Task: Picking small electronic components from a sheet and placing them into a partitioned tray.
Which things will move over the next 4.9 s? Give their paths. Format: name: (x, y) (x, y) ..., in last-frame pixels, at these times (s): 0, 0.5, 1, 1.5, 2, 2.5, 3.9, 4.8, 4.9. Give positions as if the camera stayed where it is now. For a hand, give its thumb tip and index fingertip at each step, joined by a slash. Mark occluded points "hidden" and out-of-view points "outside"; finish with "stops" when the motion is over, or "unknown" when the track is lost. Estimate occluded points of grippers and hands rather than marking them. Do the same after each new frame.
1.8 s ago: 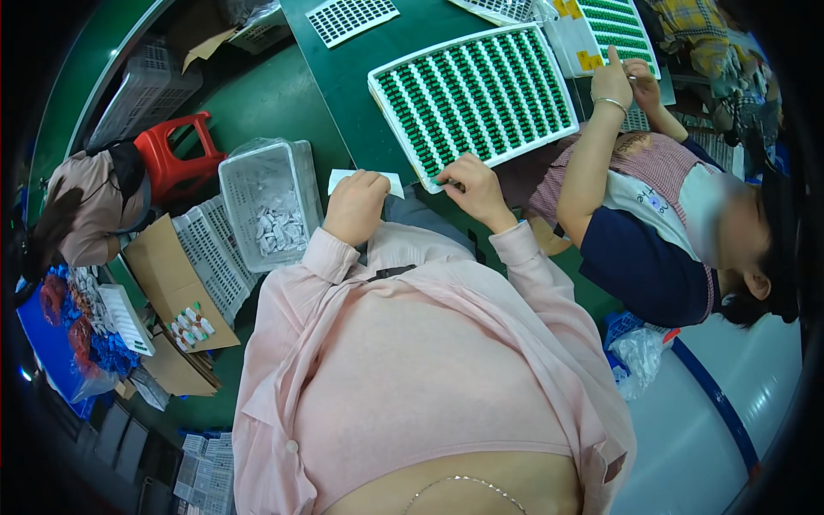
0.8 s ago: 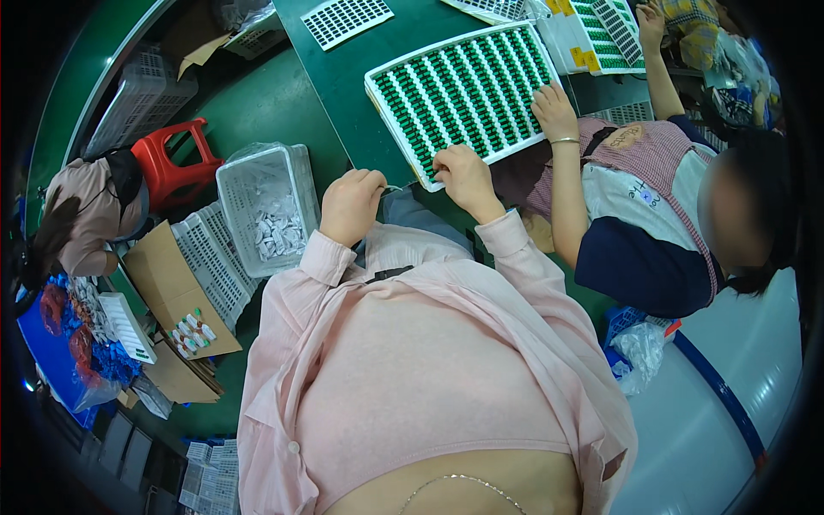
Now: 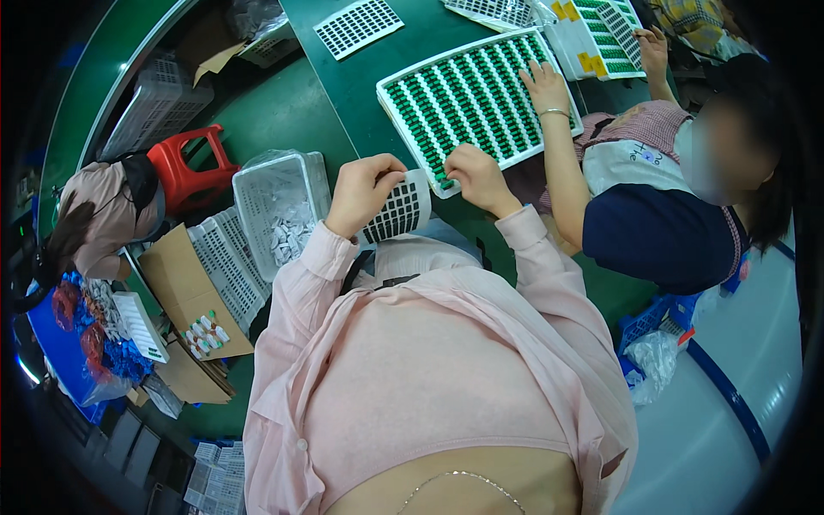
small round green component: (449, 175) (418, 165) (401, 155) (406, 160) (405, 154) (402, 155) (447, 175) hidden hidden
left hand: (397, 174)/(401, 169) (414, 171)/(407, 172) (396, 161)/(393, 162) (400, 165)/(398, 166) (399, 161)/(396, 163) (397, 161)/(393, 163) (388, 174)/(388, 163) stops
right hand: (454, 173)/(452, 171) (433, 165)/(433, 162) (420, 185)/(422, 177) (423, 165)/(426, 161) (417, 159)/(419, 155) (412, 158)/(414, 155) (452, 173)/(451, 167) (402, 184)/(399, 177) (404, 185)/(401, 180)

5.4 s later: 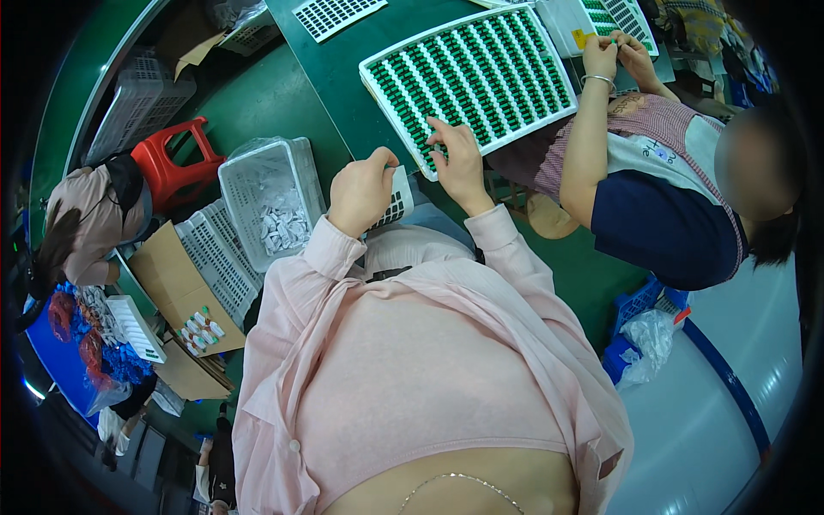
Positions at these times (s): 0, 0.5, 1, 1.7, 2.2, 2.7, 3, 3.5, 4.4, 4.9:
white sheet of black adhesive pads: (391, 202) (388, 202) (392, 201) (398, 201) (398, 206) (395, 205) (396, 207) (375, 203) (372, 199) (378, 196)
small round green component: hidden hidden (431, 144) (404, 146) (401, 143) (396, 141) (402, 153) (435, 163) hidden hidden
left hand: (388, 169)/(391, 162) (390, 172)/(388, 166) (394, 173)/(392, 166) (393, 154)/(397, 156) (389, 153)/(395, 151) (385, 151)/(392, 150) (393, 158)/(390, 156) (359, 153)/(362, 150) (355, 148)/(359, 145) (368, 144)/(370, 141)
right hand: (438, 148)/(433, 121) (442, 149)/(429, 130) (439, 149)/(430, 138) (418, 151)/(416, 148) (412, 148)/(412, 145) (405, 148)/(409, 143) (413, 153)/(408, 133) (441, 157)/(439, 154) (440, 156)/(442, 155) (436, 160)/(434, 155)

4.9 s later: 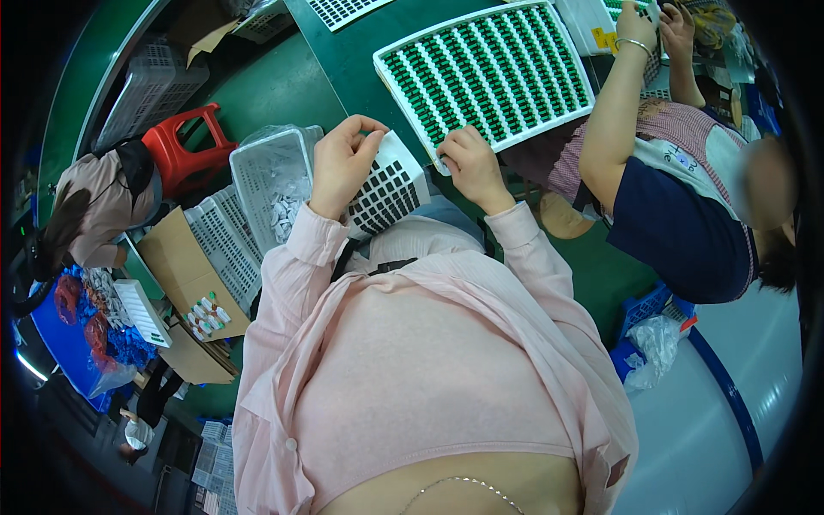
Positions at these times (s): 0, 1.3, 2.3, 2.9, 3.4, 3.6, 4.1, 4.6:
white sheet of black adhesive pads: (386, 189) (386, 211) (390, 216) (391, 222) (404, 207) (409, 206) (420, 204) (432, 202)
left hand: (377, 136)/(380, 133) (388, 194)/(397, 156) (389, 209)/(399, 158) (394, 215)/(405, 162) (408, 182)/(414, 168) (420, 158)/(417, 152) (429, 156)/(430, 151) (428, 150)/(426, 151)
right hand: (448, 153)/(446, 149) (414, 179)/(413, 158) (411, 187)/(415, 159) (405, 200)/(403, 170) (449, 184)/(468, 156) (475, 175)/(500, 150) (482, 170)/(507, 146) (463, 157)/(490, 131)

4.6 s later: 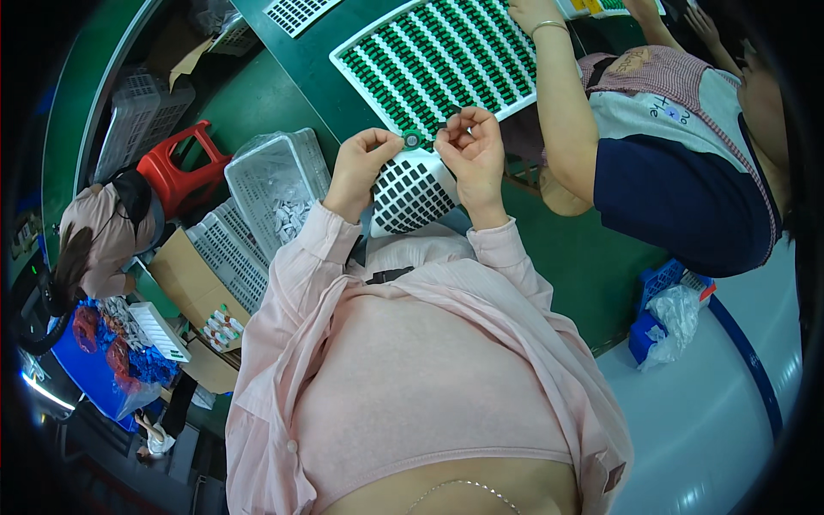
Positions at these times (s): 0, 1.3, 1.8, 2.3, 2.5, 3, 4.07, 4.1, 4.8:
white sheet of black adhesive pads: (412, 194) (409, 216) (424, 217) (423, 184) (420, 177) (414, 174) (397, 200) stops
small round green component: (412, 139) (411, 157) (428, 163) (407, 130) hidden hidden hidden hidden hidden
left hand: (401, 142)/(399, 143) (403, 165)/(400, 165) (418, 169)/(414, 168) (413, 140)/(407, 139) (412, 138)/(406, 138) (408, 135)/(402, 133) (395, 136)/(392, 136) stops
right hand: (436, 144)/(460, 113) (419, 162)/(433, 118) (431, 169)/(432, 122) (441, 146)/(452, 103) (439, 150)/(448, 110) (435, 146)/(440, 112) (415, 135)/(431, 114) stops

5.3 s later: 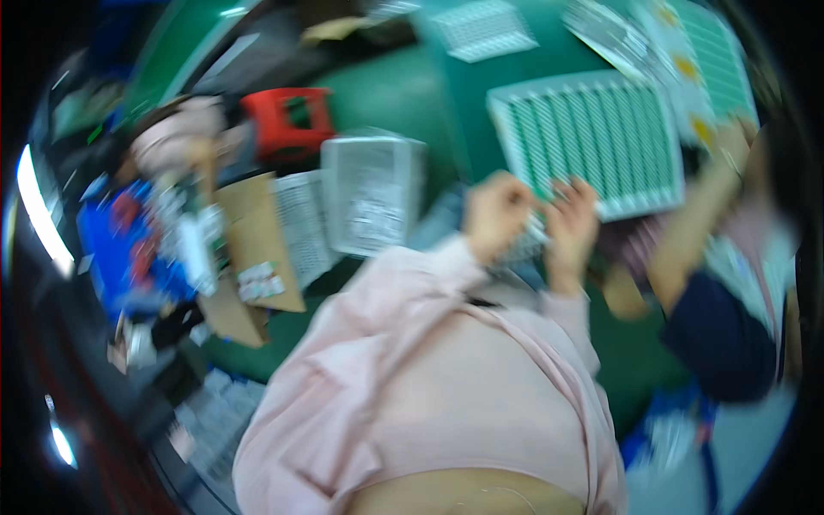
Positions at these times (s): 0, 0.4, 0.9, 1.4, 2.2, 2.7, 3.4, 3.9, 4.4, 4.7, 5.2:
white sheet of black adhesive pads: (521, 242) (523, 256) (508, 239) (517, 234) (502, 232) (499, 252) (498, 247) (514, 258) (517, 254) (517, 258) (524, 264)
small round green component: hidden hidden hidden hidden (525, 189) (529, 196) (527, 189) (540, 200) (541, 195) (546, 201) (554, 212)
left hand: (522, 200)/(521, 200) (536, 208)/(528, 206) (524, 196)/(521, 193) (527, 190)/(522, 188) (516, 187)/(511, 184) (518, 196)/(514, 196) (515, 189)/(511, 189) (526, 201)/(521, 200) (530, 203)/(524, 201) (532, 208)/(527, 205) (533, 211)/(531, 206)
right hand: (542, 206)/(567, 179) (547, 212)/(564, 179) (541, 219)/(567, 196) (537, 221)/(559, 195) (540, 213)/(554, 191) (533, 204)/(534, 201) (532, 194)/(534, 195) (544, 204)/(549, 193) (543, 203)/(547, 196) (545, 209)/(549, 200) (549, 214)/(554, 205)

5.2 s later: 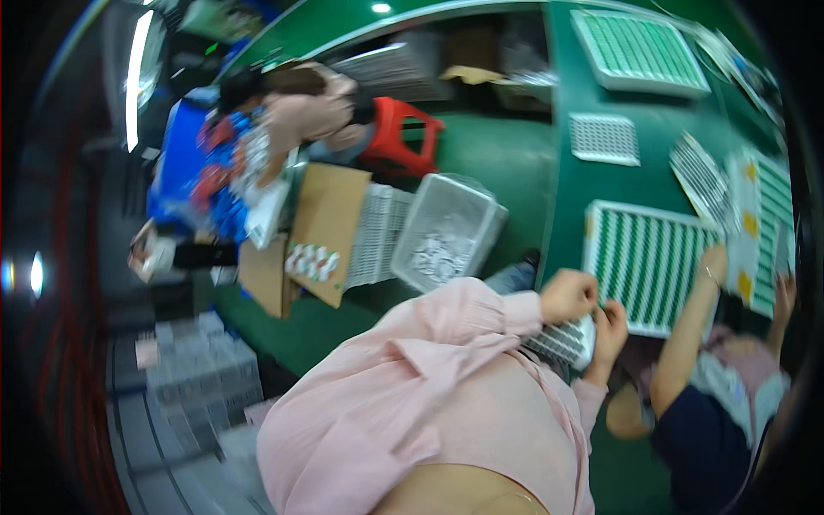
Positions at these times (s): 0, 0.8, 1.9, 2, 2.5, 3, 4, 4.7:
white sheet of black adhesive pads: (563, 341) (560, 307) (551, 310) (550, 309) (542, 310) (541, 312) (557, 314) (555, 315)
left hand: (586, 299)/(586, 295) (583, 276)/(582, 273) (579, 277)/(583, 272) (579, 277)/(584, 273) (580, 278)/(586, 274) (580, 273)/(581, 271) (561, 304)/(577, 272) (558, 306)/(577, 276)
right hand: (596, 308)/(603, 301) (585, 311)/(591, 307) (580, 316)/(591, 311) (577, 315)/(588, 310) (565, 302)/(570, 298) (562, 302)/(566, 300) (582, 308)/(589, 300) (576, 308)/(580, 301)

